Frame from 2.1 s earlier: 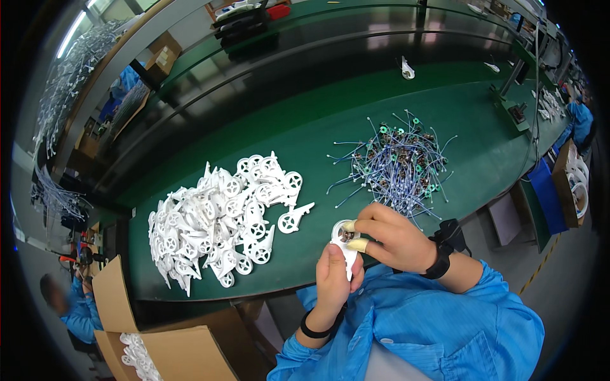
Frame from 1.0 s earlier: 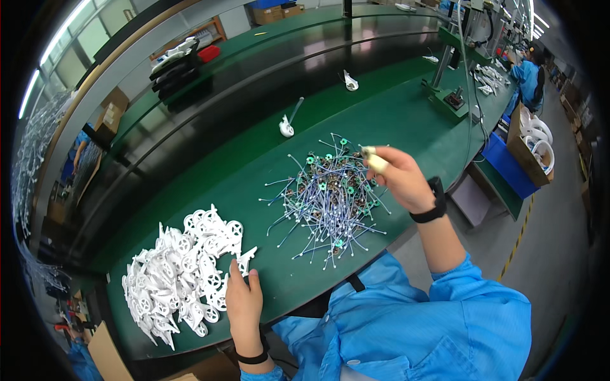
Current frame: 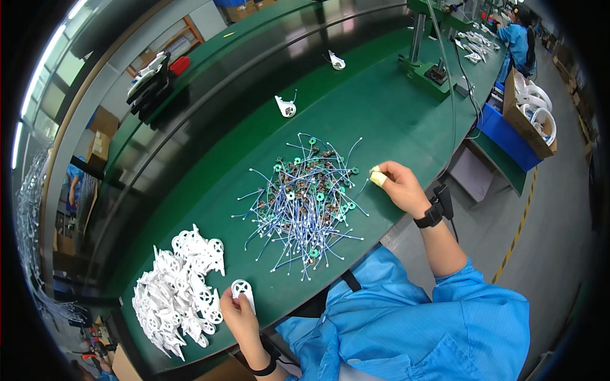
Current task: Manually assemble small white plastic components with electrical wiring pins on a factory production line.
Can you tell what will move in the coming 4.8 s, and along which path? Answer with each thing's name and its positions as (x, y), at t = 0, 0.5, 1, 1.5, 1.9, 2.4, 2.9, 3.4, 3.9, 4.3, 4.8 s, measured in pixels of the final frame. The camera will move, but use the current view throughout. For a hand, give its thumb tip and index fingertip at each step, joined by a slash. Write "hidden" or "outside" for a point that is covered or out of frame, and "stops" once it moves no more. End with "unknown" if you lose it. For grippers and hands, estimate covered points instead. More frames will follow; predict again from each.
white plastic housing: (243, 293) (242, 301) (258, 290) (261, 295) (273, 290) (274, 289) (275, 289) (279, 287) (275, 296) (281, 294) (273, 293)
small component with blue wire: (370, 177) (359, 163) (323, 226) (292, 282) (274, 290) (277, 291) (276, 291) (279, 288) (276, 300) (279, 296) (264, 291)
left hand: (243, 297)/(232, 291) (234, 300)/(232, 296) (268, 294)/(253, 281) (273, 300)/(255, 287) (273, 305)/(264, 280) (278, 305)/(263, 281) (278, 304)/(268, 280) (282, 298)/(273, 277) (277, 314)/(270, 285) (287, 305)/(270, 283) (247, 301)/(276, 289)
right hand: (375, 178)/(372, 173) (363, 172)/(362, 159) (330, 232)/(318, 214) (305, 288)/(291, 273) (283, 300)/(277, 279) (285, 297)/(275, 286) (291, 289)/(277, 286) (289, 286)/(282, 284) (292, 301)/(282, 296) (292, 296)/(285, 294) (280, 293)/(267, 282)

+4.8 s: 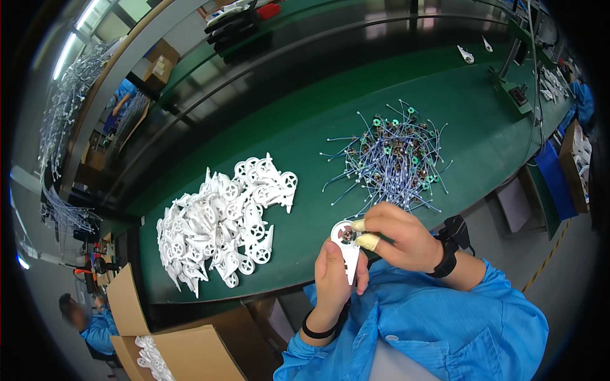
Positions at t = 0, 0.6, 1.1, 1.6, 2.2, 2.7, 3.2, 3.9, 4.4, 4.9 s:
white plastic housing: (346, 242) (328, 233) (289, 86) stops
white plastic housing: (262, 250) (262, 250) (269, 247) (278, 254) (254, 266) (284, 260) (291, 259) (341, 246) (354, 239) (356, 235)
small component with blue wire: (348, 234) (318, 230) hidden hidden hidden hidden hidden hidden hidden hidden
small component with blue wire: hidden hidden hidden hidden hidden (392, 217) (388, 219) (413, 227) (400, 242) (375, 238)
left hand: (325, 242)/(355, 237) (313, 238)/(327, 224) (273, 256)/(257, 244) (290, 255)/(278, 251) (262, 277)/(237, 261) (292, 268)/(278, 256) (300, 269)/(286, 253) (351, 260)/(337, 237) (364, 253)/(350, 234) (363, 249)/(350, 227)
right hand: (368, 239)/(359, 224) (331, 231)/(325, 223) (428, 115)/(428, 104) (443, 181)/(442, 171) (443, 186)/(441, 172) (401, 230)/(397, 218) (398, 226)/(394, 215) (427, 228)/(421, 215) (413, 240)/(408, 234) (387, 243)/(376, 235)

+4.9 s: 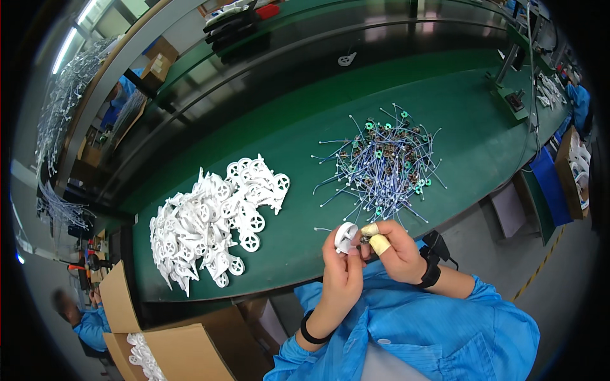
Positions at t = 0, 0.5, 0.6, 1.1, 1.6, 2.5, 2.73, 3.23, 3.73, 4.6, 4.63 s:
white plastic housing: (346, 237) (350, 238) (348, 239) (342, 240) (349, 238) (350, 238) (353, 239) (367, 238) (354, 238) (333, 238) (333, 237)
small component with blue wire: (364, 240) (361, 234) (359, 234) (354, 238) (359, 234) (358, 235) (359, 236) (353, 237) (357, 234) (341, 234) (341, 232)
left hand: (353, 250)/(340, 229) (364, 249)/(357, 229) (364, 249)/(353, 229) (358, 250)/(340, 231) (360, 249)/(346, 227) (358, 251)/(343, 229) (360, 252)/(349, 229) (354, 249)/(346, 229) (362, 249)/(352, 228) (351, 247)/(349, 235) (348, 247)/(347, 235)
right hand: (376, 246)/(365, 237) (373, 241)/(362, 227) (373, 240)/(362, 227) (365, 244)/(358, 229) (366, 239)/(363, 226) (361, 239)/(355, 228) (364, 243)/(358, 229) (360, 243)/(359, 234) (365, 238)/(362, 232) (353, 244)/(348, 232) (352, 244)/(347, 232)

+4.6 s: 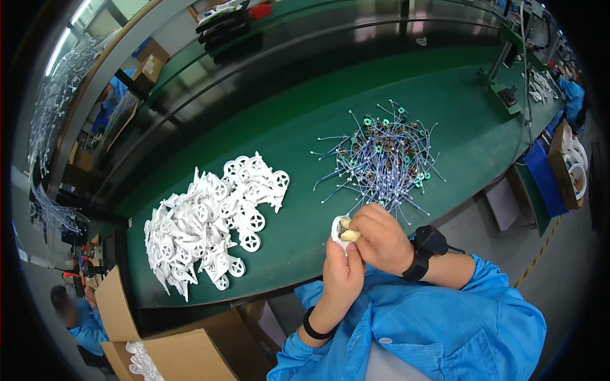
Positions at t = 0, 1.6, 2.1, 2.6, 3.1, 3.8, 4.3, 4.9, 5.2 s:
white plastic housing: (340, 231) (415, 51) stops
left hand: (351, 243)/(348, 231) (370, 231)/(368, 226) (359, 237)/(355, 233) (362, 234)/(355, 214) (363, 238)/(359, 226) (370, 270)/(365, 254) (370, 263)/(367, 259) (371, 253)/(368, 250) (362, 251)/(364, 247)
right hand: (355, 240)/(350, 227) (447, 227)/(369, 221) (412, 196)/(372, 226) (400, 192)/(357, 229) (393, 226)/(361, 234) (407, 275)/(386, 259) (405, 261)/(394, 251) (403, 259)/(389, 247) (416, 237)/(386, 238)

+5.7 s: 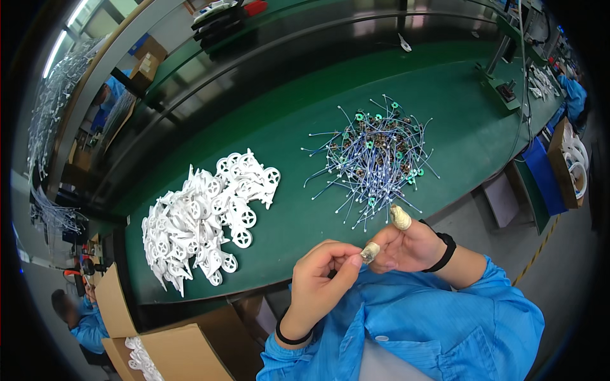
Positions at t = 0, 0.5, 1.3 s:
left hand: (357, 259)/(358, 250) (321, 247)/(328, 255) (346, 255)/(357, 250)
right hand: (398, 207)/(368, 254) (405, 249)/(373, 236) (382, 278)/(365, 255)

